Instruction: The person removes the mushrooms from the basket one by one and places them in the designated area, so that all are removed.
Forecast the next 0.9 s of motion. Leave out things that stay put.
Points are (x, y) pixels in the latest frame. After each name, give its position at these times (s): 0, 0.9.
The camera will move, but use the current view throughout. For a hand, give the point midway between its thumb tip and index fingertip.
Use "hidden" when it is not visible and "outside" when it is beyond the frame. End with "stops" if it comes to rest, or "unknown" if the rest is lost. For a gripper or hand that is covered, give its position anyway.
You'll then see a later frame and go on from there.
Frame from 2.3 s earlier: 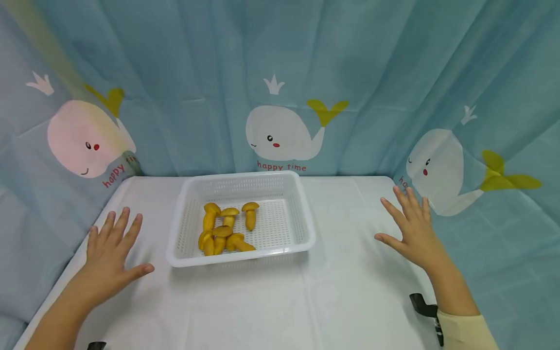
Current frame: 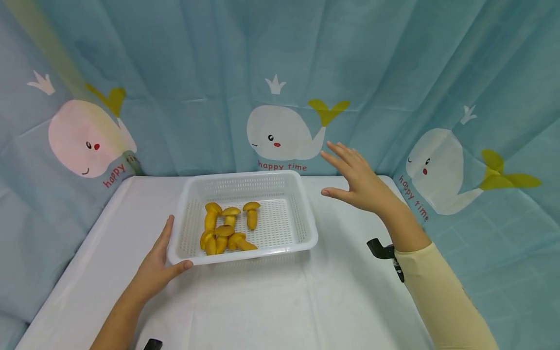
right hand: (318, 174) (268, 151)

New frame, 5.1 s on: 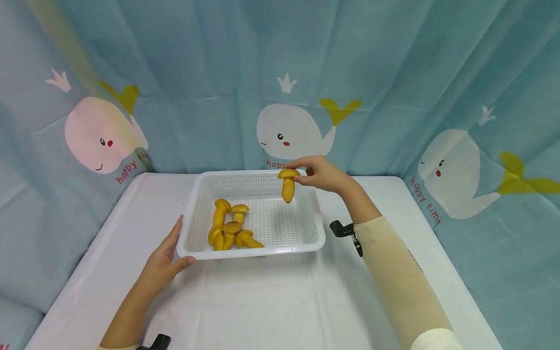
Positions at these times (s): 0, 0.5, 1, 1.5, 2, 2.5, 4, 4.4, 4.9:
yellow mushroom: (288, 185) (325, 187) (332, 199) (329, 202) stops
right hand: (284, 175) (322, 176) (329, 190) (325, 194) (326, 196) (323, 168) (230, 189) (231, 199) (233, 210)

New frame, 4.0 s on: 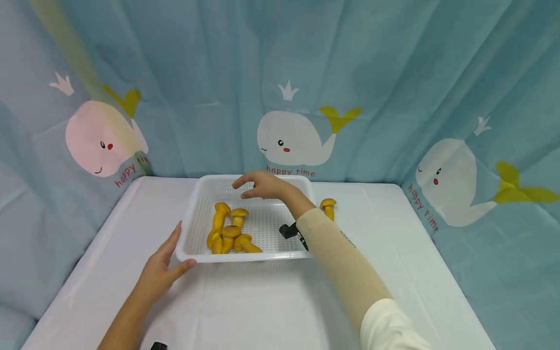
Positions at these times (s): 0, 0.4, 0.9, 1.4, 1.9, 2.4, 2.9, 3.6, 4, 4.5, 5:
yellow mushroom: (238, 218) (238, 218) (238, 218) (239, 217) (247, 202) (258, 195) (292, 195) (347, 199) (355, 201) (353, 205) (350, 208)
right hand: (230, 193) (231, 204) (232, 215) (231, 212) (240, 194) (250, 185) (284, 185) (342, 188) (350, 193) (349, 196) (345, 200)

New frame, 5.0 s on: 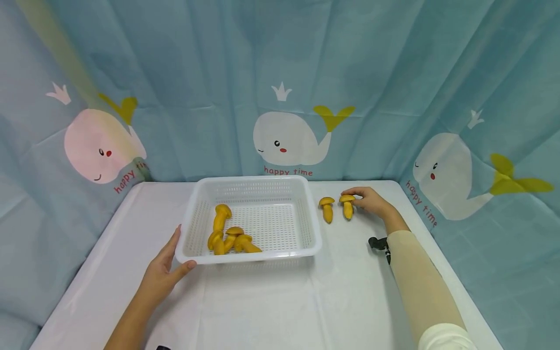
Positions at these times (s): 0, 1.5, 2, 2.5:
right hand: (343, 198) (338, 166) (318, 155) (279, 158)

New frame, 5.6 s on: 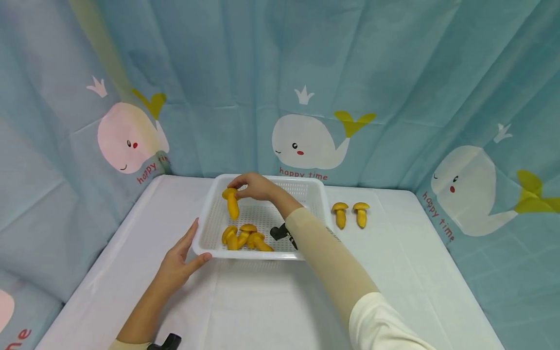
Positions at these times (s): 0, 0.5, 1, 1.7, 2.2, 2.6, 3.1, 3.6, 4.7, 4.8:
yellow mushroom: (232, 202) (236, 199) (247, 194) (279, 193) (306, 194) (329, 196) (356, 200) (376, 200) (387, 209) (386, 210)
right hand: (224, 193) (226, 188) (238, 183) (272, 181) (300, 183) (324, 184) (351, 188) (371, 188) (382, 198) (382, 200)

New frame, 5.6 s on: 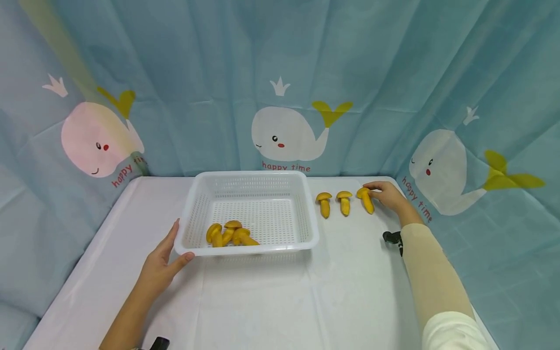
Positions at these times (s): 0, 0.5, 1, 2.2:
right hand: (363, 190) (365, 183) (362, 159) (260, 154)

